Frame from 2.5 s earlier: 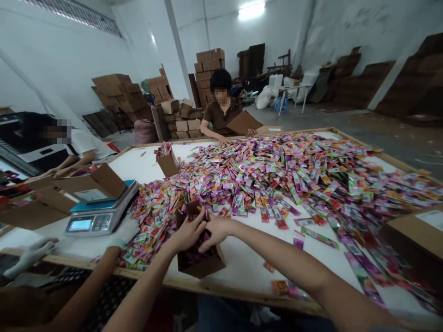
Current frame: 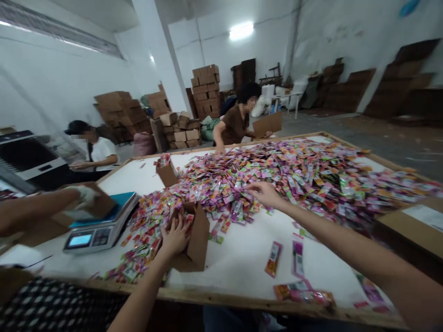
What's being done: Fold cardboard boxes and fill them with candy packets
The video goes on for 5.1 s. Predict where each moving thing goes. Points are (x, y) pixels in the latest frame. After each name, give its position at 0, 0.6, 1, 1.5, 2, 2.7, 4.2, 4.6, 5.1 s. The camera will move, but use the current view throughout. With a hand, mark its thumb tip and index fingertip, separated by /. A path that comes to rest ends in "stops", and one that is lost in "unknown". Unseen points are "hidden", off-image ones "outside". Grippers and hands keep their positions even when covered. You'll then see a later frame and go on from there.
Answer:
open cardboard box of candy: (188, 238) (197, 231) (205, 225) (221, 213) stops
folding cardboard box with white label: (417, 226) outside outside outside outside (349, 233) (344, 231) (310, 243) (308, 241)
left hand: (186, 236)/(188, 224) (266, 223)/(264, 211) (282, 234)/(286, 227) (280, 242)/(283, 234) (286, 258)/(286, 250) (257, 238)/(243, 227) (253, 211)/(241, 201) (276, 246)/(272, 262) (273, 232)/(274, 230)
right hand: (247, 192)/(242, 193) (416, 261)/(411, 242) (441, 268)/(426, 249) (401, 249)/(401, 232) outside (364, 243)/(376, 212) (319, 232)/(297, 211) (285, 233)/(286, 203) (279, 276)/(274, 244)

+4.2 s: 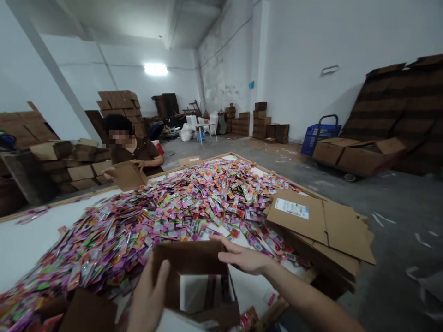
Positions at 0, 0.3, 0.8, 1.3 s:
folding cardboard box with white label: (194, 286) (200, 295) (209, 280) (211, 296)
left hand: (162, 263)/(154, 252) (192, 298)/(193, 322) (192, 275)/(196, 269) (220, 255)/(215, 255)
right hand: (219, 261)/(208, 240) (205, 269)/(204, 231) (207, 330)/(195, 290) (207, 325)/(198, 301)

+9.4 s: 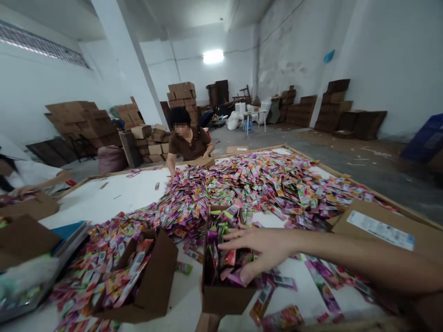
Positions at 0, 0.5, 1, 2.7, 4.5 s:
folding cardboard box with white label: (227, 265) (206, 279) (192, 289) (182, 268) hidden
folding cardboard box with white label: (391, 238) (391, 238) (391, 238) (391, 238) outside
right hand: (244, 281)/(218, 243) (222, 242)/(215, 221) (212, 259)/(205, 259) (250, 268)/(243, 263) (334, 239)/(350, 227)

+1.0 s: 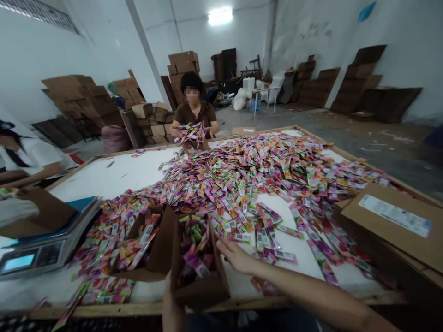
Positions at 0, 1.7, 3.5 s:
folding cardboard box with white label: (199, 260) (188, 240) hidden
folding cardboard box with white label: (398, 222) (398, 222) outside
right hand: (217, 234)/(210, 234) (252, 243)/(245, 239) (341, 221)/(360, 210)

